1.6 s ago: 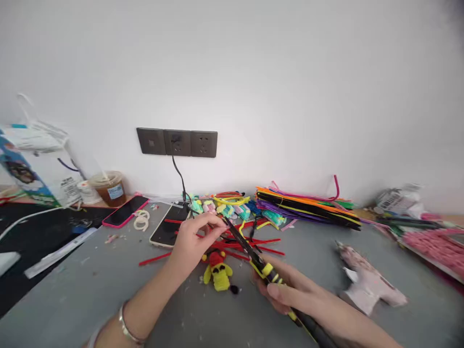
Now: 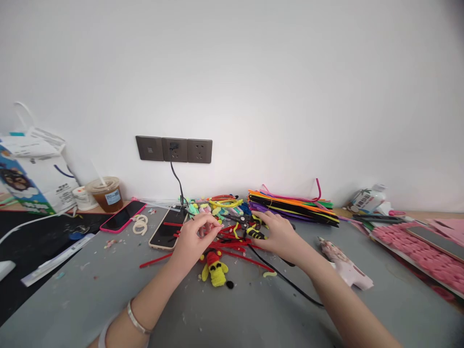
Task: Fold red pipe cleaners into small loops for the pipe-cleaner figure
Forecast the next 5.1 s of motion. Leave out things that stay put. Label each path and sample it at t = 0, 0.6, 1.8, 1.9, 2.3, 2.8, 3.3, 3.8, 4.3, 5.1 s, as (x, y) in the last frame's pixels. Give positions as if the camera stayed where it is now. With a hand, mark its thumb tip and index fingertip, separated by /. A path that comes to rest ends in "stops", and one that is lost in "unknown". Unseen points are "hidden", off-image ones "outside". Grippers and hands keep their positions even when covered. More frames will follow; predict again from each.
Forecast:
small pink pipe cleaner piece: (221, 226) (236, 241) (251, 275) (250, 276) (251, 265) (245, 258) (245, 255) (245, 257) (242, 248) (242, 252)
left hand: (218, 226)/(218, 230) (234, 240)/(233, 245) (250, 273)/(250, 275) (250, 274)/(251, 278) (249, 262)/(247, 267) (243, 256)/(242, 259) (242, 255)/(241, 258) (243, 255)/(242, 260) (237, 247)/(238, 251) (239, 250)/(239, 253)
right hand: (255, 238)/(252, 212) (240, 241)/(239, 235) (249, 280)/(252, 273) (249, 281)/(252, 274) (249, 271)/(251, 261) (244, 261)/(248, 259) (250, 244)/(247, 248) (245, 250)/(246, 255) (246, 231)/(246, 238) (241, 249)/(243, 252)

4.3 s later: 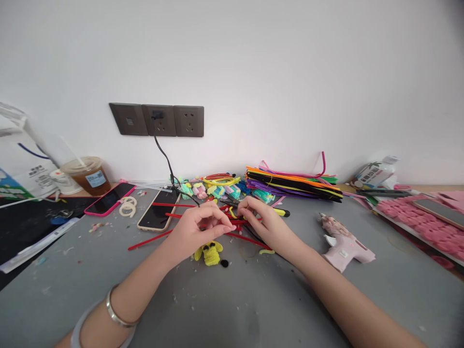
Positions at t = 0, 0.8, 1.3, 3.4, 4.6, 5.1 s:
left hand: (230, 226)/(230, 231) (232, 229)/(232, 233) (213, 211)/(215, 217) unknown
right hand: (240, 209)/(241, 216) (234, 228)/(236, 232) (214, 254)/(219, 260) unknown

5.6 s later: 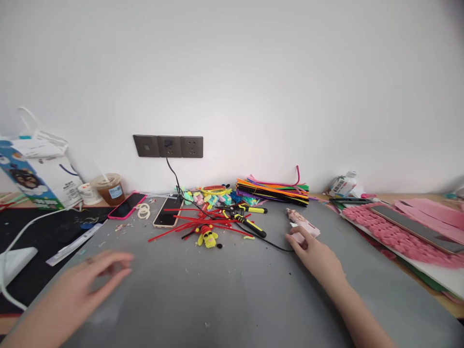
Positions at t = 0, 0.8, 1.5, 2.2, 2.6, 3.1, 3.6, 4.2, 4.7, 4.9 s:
pink hot glue gun: (302, 226) (278, 204) (249, 189) (232, 209) (220, 219) (219, 221) (230, 211) (254, 196) (263, 195) (265, 194)
right hand: (288, 235)/(290, 238) (281, 222)/(297, 216) (254, 206)/(256, 208) (254, 212)/(243, 228) (240, 230)/(244, 245) (240, 234)/(253, 248) (251, 218)/(259, 238) (262, 197)/(263, 215) (264, 197)/(260, 215) (264, 196)/(259, 214)

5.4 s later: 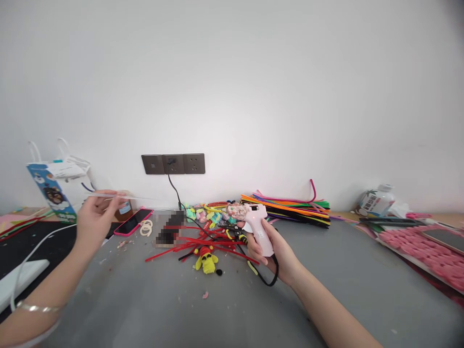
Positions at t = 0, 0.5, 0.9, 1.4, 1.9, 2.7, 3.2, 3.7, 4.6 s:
pink hot glue gun: (254, 218) (252, 217) (252, 219) (251, 217) (253, 212) (256, 210) (257, 209) (253, 210) (253, 211)
long translucent glue stick: (122, 196) (174, 214) (196, 213) (215, 230) (235, 266) (219, 254) (219, 261) (222, 256) (226, 256)
left hand: (124, 198)/(122, 194) (169, 212)/(164, 206) (193, 212)/(190, 211) (213, 229)/(226, 224) (232, 260)/(260, 250) (205, 268)/(232, 264) (204, 281)/(227, 279) (206, 268)/(227, 270) (220, 267)/(237, 269)
right hand: (260, 217)/(242, 228) (257, 220)/(239, 229) (252, 224)/(240, 226) (247, 226)/(247, 230) (249, 228)/(255, 221) (253, 226)/(264, 217) (254, 228)/(265, 216) (252, 229)/(262, 217) (251, 229)/(259, 218)

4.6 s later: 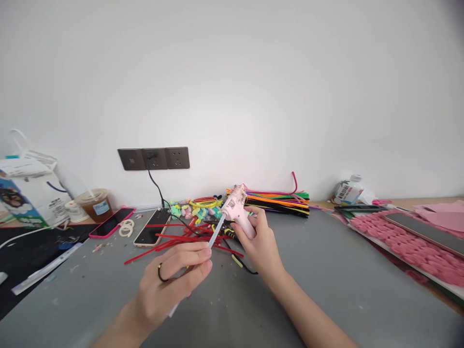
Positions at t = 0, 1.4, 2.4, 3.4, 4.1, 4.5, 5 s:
pink hot glue gun: (236, 206) (234, 208) (236, 207) (252, 200) (249, 200) (243, 214) (227, 246)
long translucent glue stick: (205, 254) (191, 264) (216, 271) (239, 239) (256, 257) (300, 203) (257, 212)
left hand: (199, 267)/(215, 267) (193, 268)/(196, 270) (218, 265)/(210, 281) (233, 249)/(220, 261) (219, 245)/(205, 260) (179, 231)/(177, 242) (178, 236)/(173, 250)
right hand: (234, 223)/(242, 212) (231, 225)/(242, 214) (233, 223)/(242, 214) (237, 226)/(240, 221) (240, 214)/(243, 213) (244, 215)/(239, 234) (227, 248)/(228, 266)

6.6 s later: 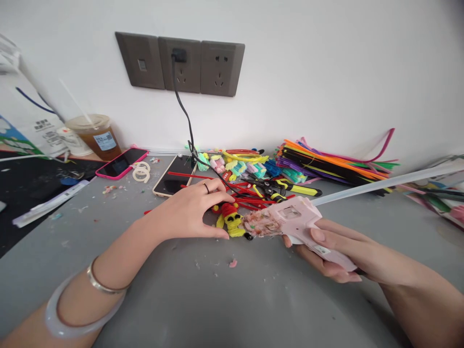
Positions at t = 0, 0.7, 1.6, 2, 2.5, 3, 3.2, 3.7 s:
pink hot glue gun: (297, 220) (298, 218) (295, 219) (296, 219) (311, 210) (354, 185) (401, 209) (402, 232)
long translucent glue stick: (386, 183) (387, 182) (387, 183) (386, 183) (418, 171) outside outside outside
left hand: (229, 236)/(233, 203) (225, 231)/(230, 207) (226, 229)/(231, 207) (225, 228)/(230, 208) (225, 227)/(229, 210) (224, 223)/(230, 209) (222, 222)/(229, 209) (220, 218)/(226, 208)
right hand: (305, 229)/(289, 247) (306, 229)/(300, 252) (303, 229)/(287, 249) (305, 230)/(290, 250) (322, 220)/(306, 243) (368, 189)/(332, 223) (408, 211)/(355, 213) (388, 220)/(364, 243)

